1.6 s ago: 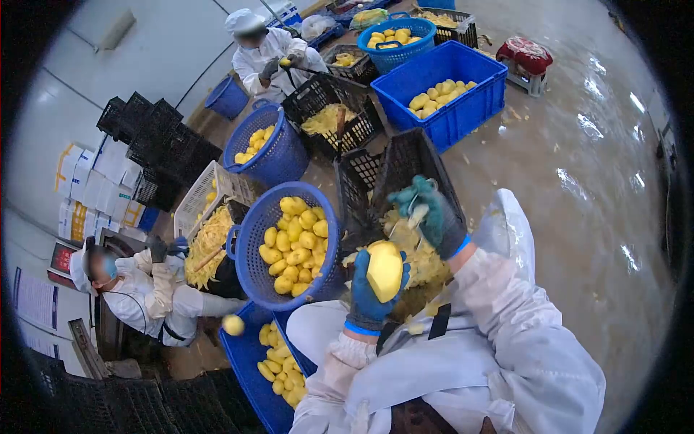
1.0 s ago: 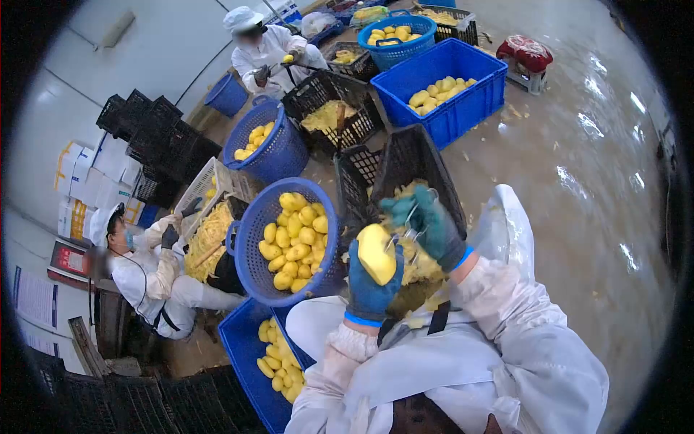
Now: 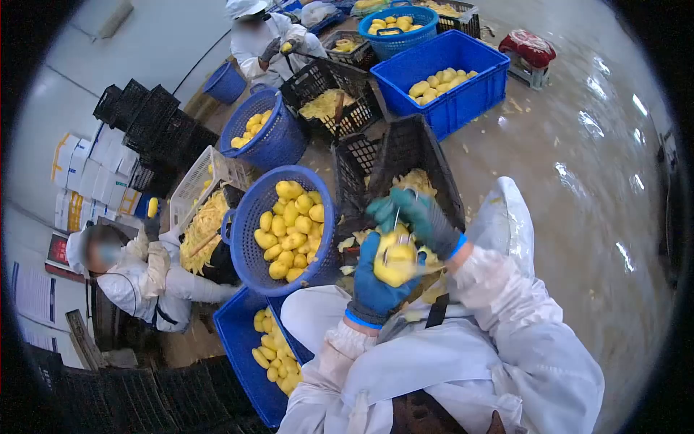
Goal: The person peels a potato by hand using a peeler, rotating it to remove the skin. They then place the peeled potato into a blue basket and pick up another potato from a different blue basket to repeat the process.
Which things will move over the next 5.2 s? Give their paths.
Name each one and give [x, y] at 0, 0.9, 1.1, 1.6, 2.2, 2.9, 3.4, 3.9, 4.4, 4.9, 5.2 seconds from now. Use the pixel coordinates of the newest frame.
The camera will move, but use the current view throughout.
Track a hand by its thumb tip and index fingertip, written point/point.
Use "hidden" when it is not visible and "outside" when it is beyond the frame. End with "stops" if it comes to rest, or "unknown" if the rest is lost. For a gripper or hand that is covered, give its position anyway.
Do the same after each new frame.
metal peeler: [397, 237] [414, 201] [402, 216] [394, 225] [399, 237] [404, 229] [410, 220] [410, 218] [407, 213] [407, 211] [401, 214]
left hand: [390, 259]/[393, 234] [368, 233]/[397, 228] [370, 236]/[400, 231] [386, 259]/[396, 245] [407, 274]/[380, 232] [406, 276]/[377, 230] [404, 278]/[374, 230] [405, 281]/[372, 232] [401, 280]/[361, 227] stops
right hand: [395, 197]/[387, 214] [419, 159]/[404, 172] [405, 167]/[389, 186] [395, 175]/[385, 192] [403, 186]/[393, 200] [407, 190]/[394, 204] [411, 186]/[398, 195] [415, 187]/[405, 195] [412, 178]/[400, 189] [414, 173]/[404, 185] [401, 173]/[394, 189]

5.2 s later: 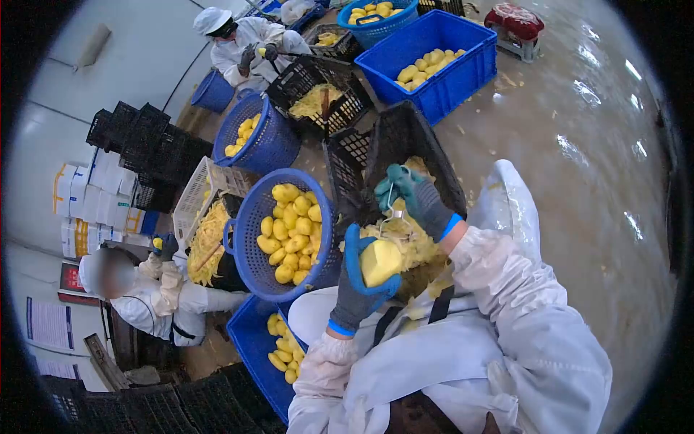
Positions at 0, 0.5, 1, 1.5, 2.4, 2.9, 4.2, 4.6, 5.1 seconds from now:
metal peeler: [395, 212] [400, 212] [420, 205] [407, 216] [376, 251] [377, 224] [396, 193] [400, 212] [402, 212]
large yellow potato: [381, 263] [382, 266] [360, 260] [329, 251] [371, 253] [371, 238] [365, 248] [375, 255] [382, 273]
left hand: [397, 277]/[356, 228] [400, 280]/[356, 227] [334, 255]/[362, 233] [303, 250]/[329, 229] [364, 251]/[367, 226] [387, 241]/[358, 225] [345, 245]/[373, 232] [396, 262]/[379, 240] [365, 258]/[385, 243]
right hand: [390, 169]/[384, 186] [407, 164]/[389, 179] [414, 161]/[404, 168] [410, 167]/[397, 174] [371, 199]/[359, 221] [380, 172]/[370, 189] [408, 153]/[393, 164] [403, 159]/[389, 176] [402, 171]/[388, 187]

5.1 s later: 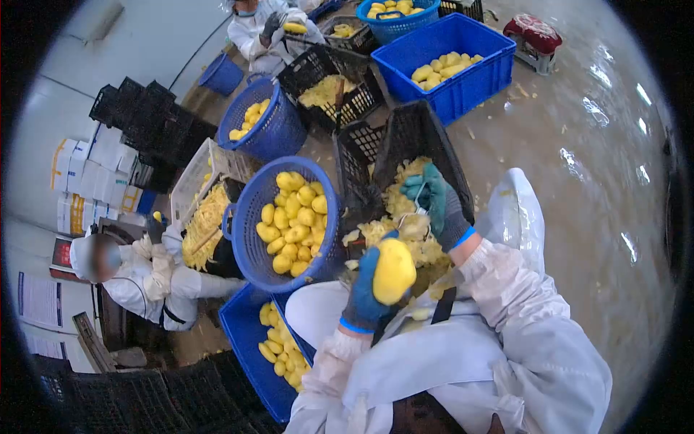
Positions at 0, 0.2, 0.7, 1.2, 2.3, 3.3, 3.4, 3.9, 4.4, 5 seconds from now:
metal peeler: [416, 210] [415, 206] [418, 200] [416, 205] [419, 210] [410, 204] [395, 226] [383, 234] [406, 227] [429, 210]
large yellow potato: [393, 271] [393, 269] [395, 259] [404, 270] [389, 261] [382, 276] [382, 275] [348, 251] [311, 276] hidden
left hand: [376, 255]/[396, 241] [390, 262]/[391, 238] [388, 260]/[387, 233] [404, 276]/[401, 246] [383, 265]/[387, 245] [408, 275]/[393, 246] [405, 272]/[393, 246] [359, 248]/[356, 220] [284, 269]/[316, 243] [240, 316]/[229, 313]
right hand: [420, 169]/[404, 184] [417, 169]/[404, 179] [423, 156]/[411, 168] [411, 171]/[398, 179] [429, 169]/[415, 176] [415, 165]/[395, 180] [407, 170]/[388, 184] [380, 245]/[371, 220] [393, 193]/[379, 189] [419, 167]/[410, 175]

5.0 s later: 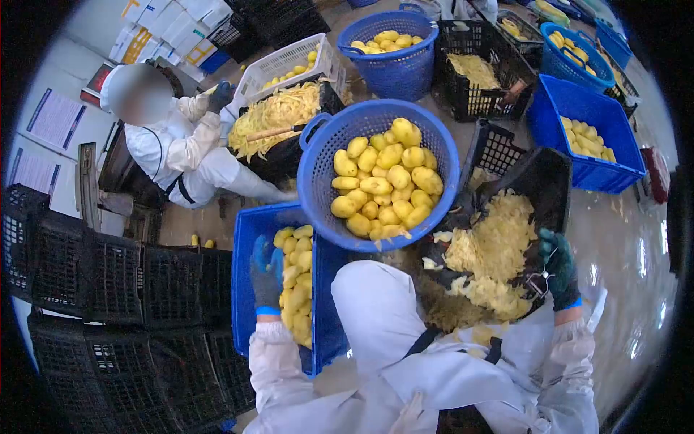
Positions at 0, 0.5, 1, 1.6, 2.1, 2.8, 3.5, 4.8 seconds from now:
metal peeler: [539, 277] [538, 264] [553, 257] [510, 306] [506, 332] [527, 315] [567, 291] [529, 294]
small yellow potato: [345, 206] [370, 206] [419, 205] [489, 325] [489, 326] [511, 324] [520, 317] [508, 316]
left hand: [281, 252]/[267, 239] [354, 208]/[349, 188] [401, 191]/[433, 188] [505, 333]/[501, 294] [496, 332]/[502, 296] [523, 333]/[522, 292] [532, 336]/[532, 287] [509, 309]/[513, 294]
right hand: [559, 236]/[545, 234] [550, 230]/[540, 227] [572, 232]/[556, 235] [535, 273]/[512, 277] [522, 302]/[503, 301] [554, 280]/[536, 288] [593, 261]/[575, 264] [564, 261]/[543, 265]

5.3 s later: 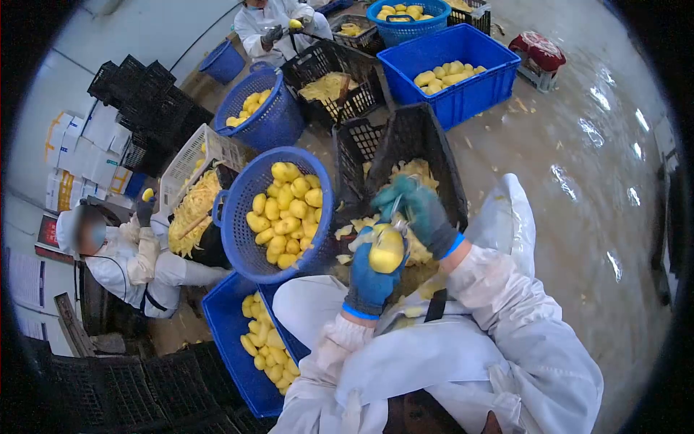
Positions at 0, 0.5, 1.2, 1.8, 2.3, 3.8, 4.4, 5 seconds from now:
metal peeler: [395, 220] [403, 206] [416, 202] [411, 211] [422, 199] [406, 212] [387, 237] [393, 222]
left hand: [400, 246]/[389, 229] [404, 252]/[384, 228] [400, 242]/[387, 229] [388, 240]/[381, 230] [404, 245]/[389, 229] [404, 257]/[385, 229] [404, 262]/[379, 236] [395, 260]/[376, 234]
right hand: [407, 174]/[396, 188] [416, 166]/[402, 177] [429, 175]/[412, 186] [433, 173]/[411, 186] [446, 160]/[423, 170] [419, 173]/[406, 183] [393, 188]/[381, 201] [414, 177]/[399, 189]

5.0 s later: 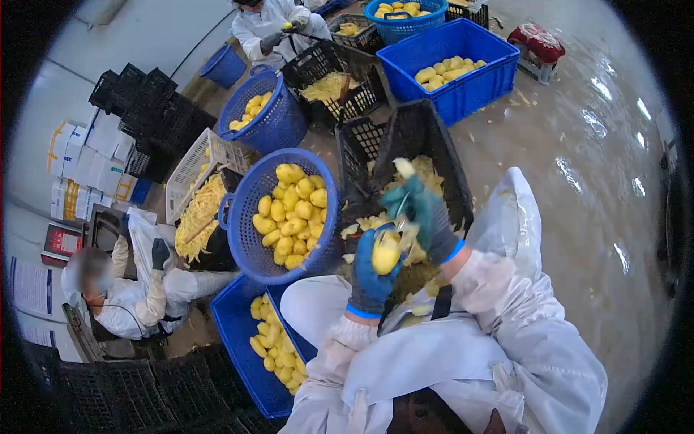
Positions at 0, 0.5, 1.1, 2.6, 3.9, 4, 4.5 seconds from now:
metal peeler: [397, 220] [398, 220] [397, 219] [395, 225] [411, 193] [397, 221] [413, 201]
left hand: [400, 258]/[380, 233] [402, 256]/[372, 231] [373, 246]/[372, 236] [413, 246]/[393, 228] [401, 244]/[390, 227] [396, 241]/[391, 225] [369, 234]/[388, 224]
right hand: [416, 174]/[402, 186] [417, 173]/[400, 185] [404, 184]/[386, 196] [406, 178]/[391, 189] [418, 160]/[405, 167] [408, 170]/[397, 178] [426, 159]/[411, 169]

